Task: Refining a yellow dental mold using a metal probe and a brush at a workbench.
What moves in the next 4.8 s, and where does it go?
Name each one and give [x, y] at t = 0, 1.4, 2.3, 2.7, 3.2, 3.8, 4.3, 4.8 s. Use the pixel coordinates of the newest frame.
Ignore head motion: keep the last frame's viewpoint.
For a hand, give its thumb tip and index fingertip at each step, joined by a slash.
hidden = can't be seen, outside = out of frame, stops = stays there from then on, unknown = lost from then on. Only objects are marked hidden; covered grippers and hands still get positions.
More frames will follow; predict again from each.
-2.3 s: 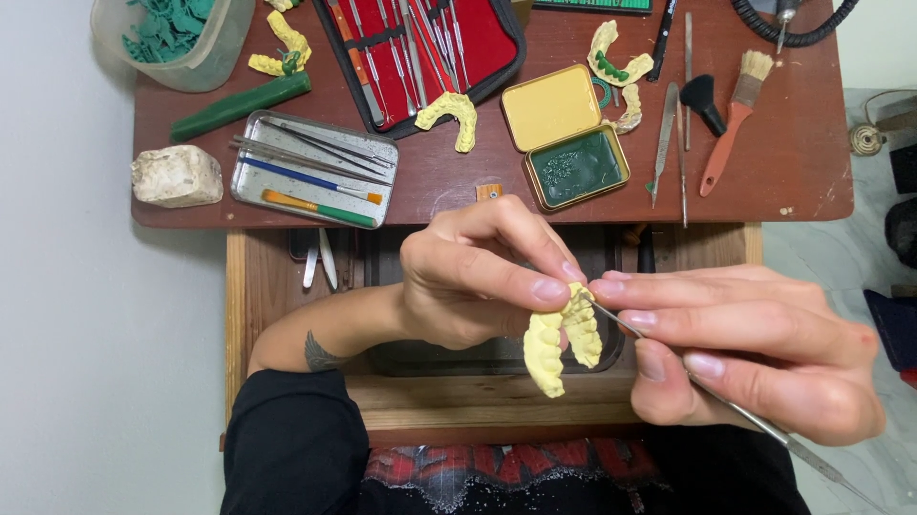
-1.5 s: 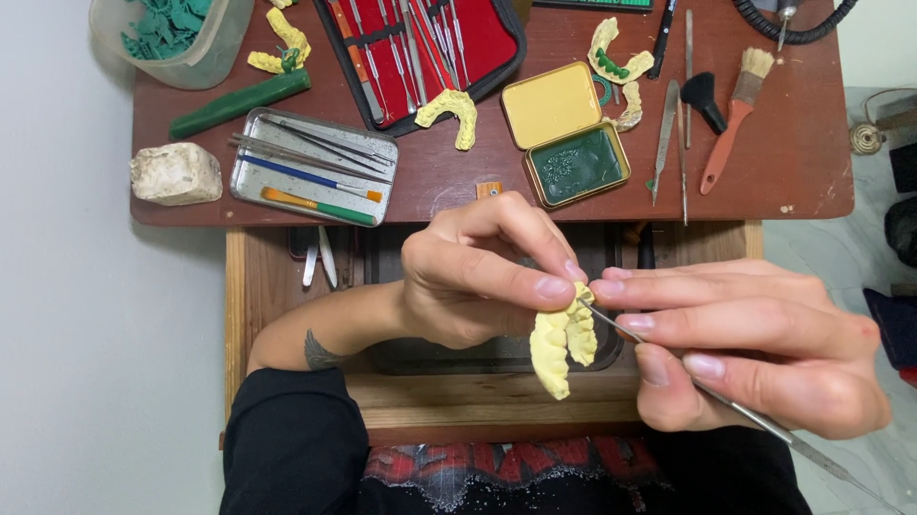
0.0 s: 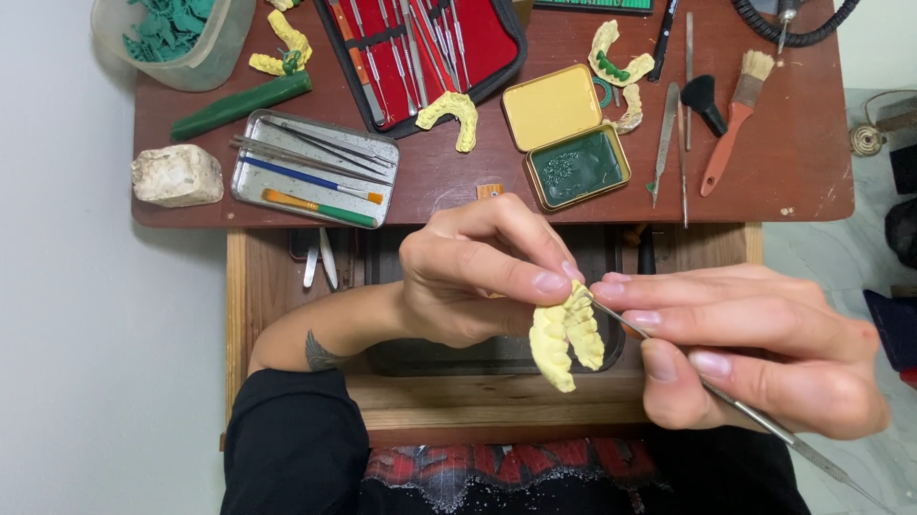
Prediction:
yellow dental mold: [565, 318] [562, 317] [564, 316] [565, 319] [564, 315] [564, 307] [553, 303] [544, 310]
metal dental probe: [739, 405] [738, 413] [724, 407] [740, 405] [739, 405] [723, 410] [757, 401] [745, 394]
left hand: [555, 318]/[558, 286] [548, 320]/[562, 291] [556, 315]/[564, 291] [554, 324]/[561, 288] [553, 318]/[562, 281] [553, 312]/[559, 279] [572, 321]/[551, 279] [539, 311]/[538, 289]
right hand: [646, 347]/[705, 360] [646, 352]/[697, 366] [635, 356]/[699, 369] [651, 355]/[709, 363] [642, 356]/[698, 361] [633, 354]/[701, 372] [682, 355]/[748, 367] [656, 359]/[722, 362]

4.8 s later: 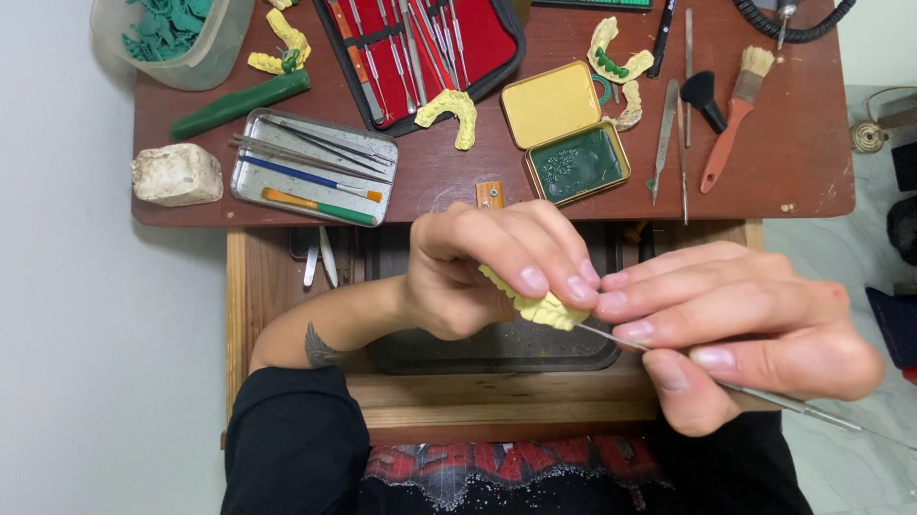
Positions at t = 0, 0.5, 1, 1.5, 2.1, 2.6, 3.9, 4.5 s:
yellow dental mold: [543, 308] [539, 314] [540, 312] [538, 309] [536, 314] [536, 312] [557, 302] [561, 299]
metal dental probe: [745, 391] [740, 404] [739, 396] [736, 398] [735, 413] [734, 415] [750, 397] [750, 404]
left hand: [539, 308]/[537, 286] [531, 311]/[536, 293] [535, 306]/[535, 293] [536, 304]/[533, 286] [531, 308]/[536, 296] [531, 306]/[535, 293] [524, 313]/[532, 313] [527, 326]/[544, 319]
right hand: [656, 356]/[722, 359] [641, 370]/[694, 369] [639, 361]/[698, 360] [636, 363]/[690, 363] [637, 375]/[687, 372] [628, 373]/[685, 376] [653, 362]/[721, 365] [643, 355]/[708, 372]

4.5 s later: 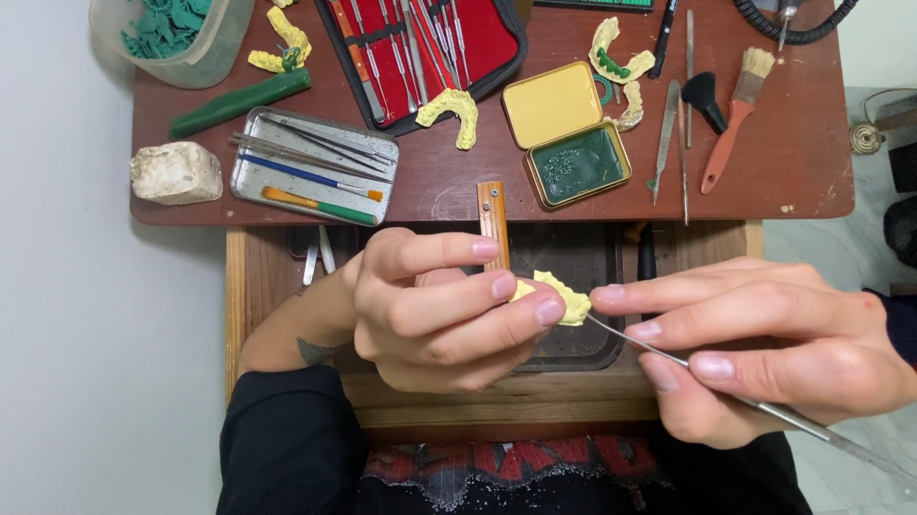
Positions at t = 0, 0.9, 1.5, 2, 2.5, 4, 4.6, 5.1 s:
left hand: [531, 324]/[548, 317] [542, 311]/[562, 305] [538, 323]/[558, 311] [546, 319]/[560, 312] [545, 314]/[560, 311] [541, 325]/[562, 310] [543, 321]/[563, 314] [535, 321]/[555, 318]
right hand: [646, 353]/[711, 370] [635, 338]/[691, 359] [646, 346]/[702, 366] [642, 345]/[698, 365] [645, 342]/[694, 366] [644, 336]/[695, 364] [643, 349]/[691, 370] [650, 354]/[708, 370]

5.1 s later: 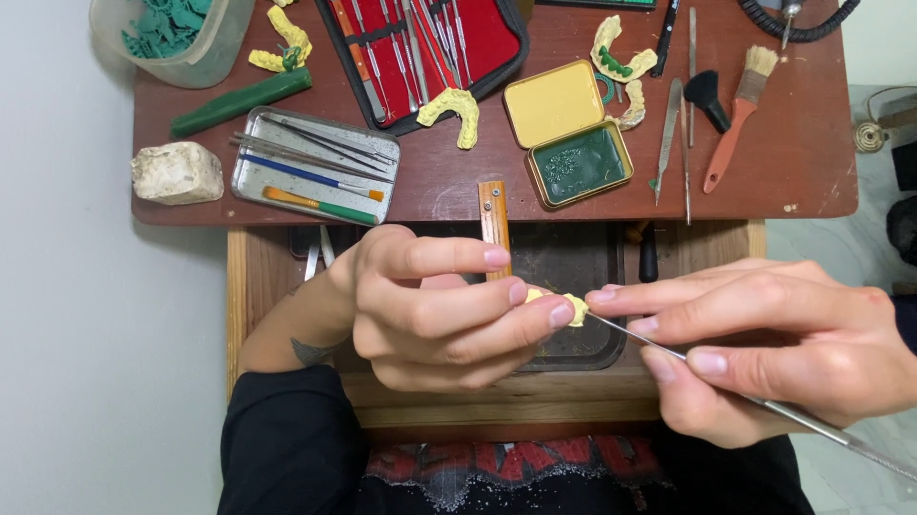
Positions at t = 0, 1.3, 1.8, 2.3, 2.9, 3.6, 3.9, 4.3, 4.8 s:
yellow dental mold: [569, 305] [559, 301] [558, 304] [559, 302] [583, 453] [540, 306] [547, 318] [548, 314] [549, 306]
metal dental probe: [754, 399] [752, 394] [730, 332] [722, 365] [729, 460] [749, 383] [761, 404] [755, 422] [756, 415]
left hand: [535, 323]/[556, 320] [504, 339]/[548, 320] [520, 322]/[539, 318] [526, 292]/[526, 320] [499, 495]/[535, 511] [540, 344]/[524, 273] [542, 351]/[542, 279] [542, 346]/[546, 270] [539, 335]/[552, 245]
right hand: [652, 356]/[709, 372] [684, 356]/[735, 369] [773, 387]/[673, 305] [580, 311]/[675, 329] outside/[725, 500] [661, 358]/[716, 353] [677, 373]/[722, 367] [670, 385]/[710, 385] [668, 372]/[710, 373]

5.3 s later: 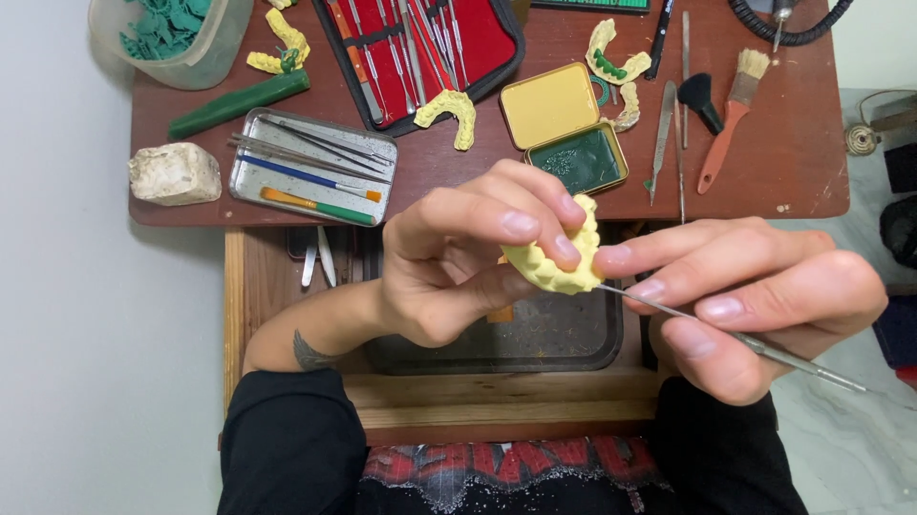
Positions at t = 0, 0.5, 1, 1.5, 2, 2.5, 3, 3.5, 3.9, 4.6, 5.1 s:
yellow dental mold: [562, 272] [576, 263] [581, 264] [586, 275] [588, 278] [585, 282] [575, 287] [575, 290] [576, 291] [585, 280] [586, 284]
metal dental probe: [751, 342] [741, 381] [739, 374] [733, 363] [727, 360] [735, 359] [741, 370] [739, 366] [738, 368] [739, 390] [733, 390]
left hand: [529, 275]/[522, 234] [523, 276]/[510, 212] [528, 273]/[525, 223] [524, 275]/[539, 217] [526, 283]/[540, 219] [536, 297]/[532, 247] [523, 328]/[510, 334] [530, 340]/[513, 342] [527, 349]/[513, 345] [514, 287]/[504, 259] [514, 290]/[508, 262]
right hand: [682, 325]/[717, 311] [651, 344]/[695, 349] [642, 334]/[696, 340] [642, 334]/[688, 339] [638, 330]/[690, 336] [660, 330]/[711, 332] [663, 345]/[708, 338] [658, 338]/[704, 339] [664, 344]/[706, 345] [647, 354]/[707, 363] [631, 352]/[682, 358]

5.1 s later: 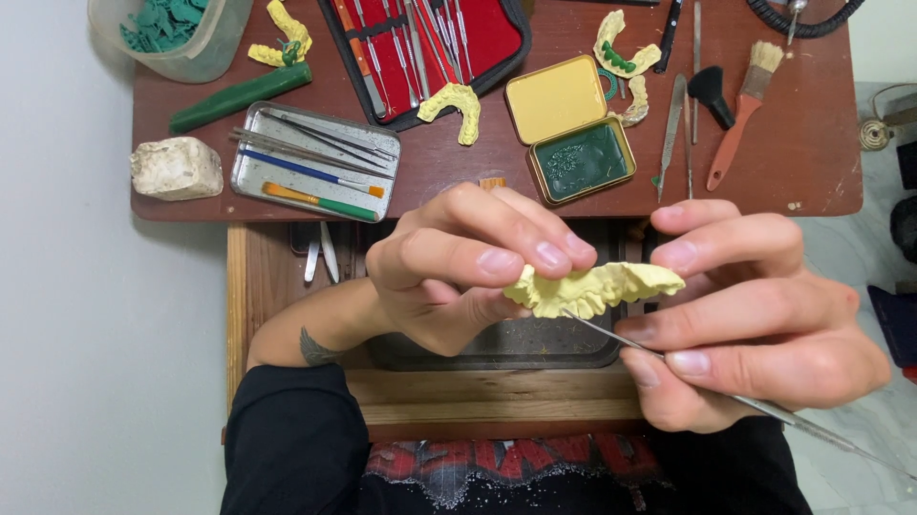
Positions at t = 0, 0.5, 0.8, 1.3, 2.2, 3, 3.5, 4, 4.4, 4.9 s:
right hand: [637, 358]/[690, 365] [636, 361]/[688, 368] [629, 352]/[684, 365] [632, 355]/[685, 366] [620, 360]/[669, 373] [616, 354]/[666, 372] [623, 351]/[674, 368] [630, 350]/[682, 370] [625, 355]/[671, 368] [637, 354]/[688, 367]

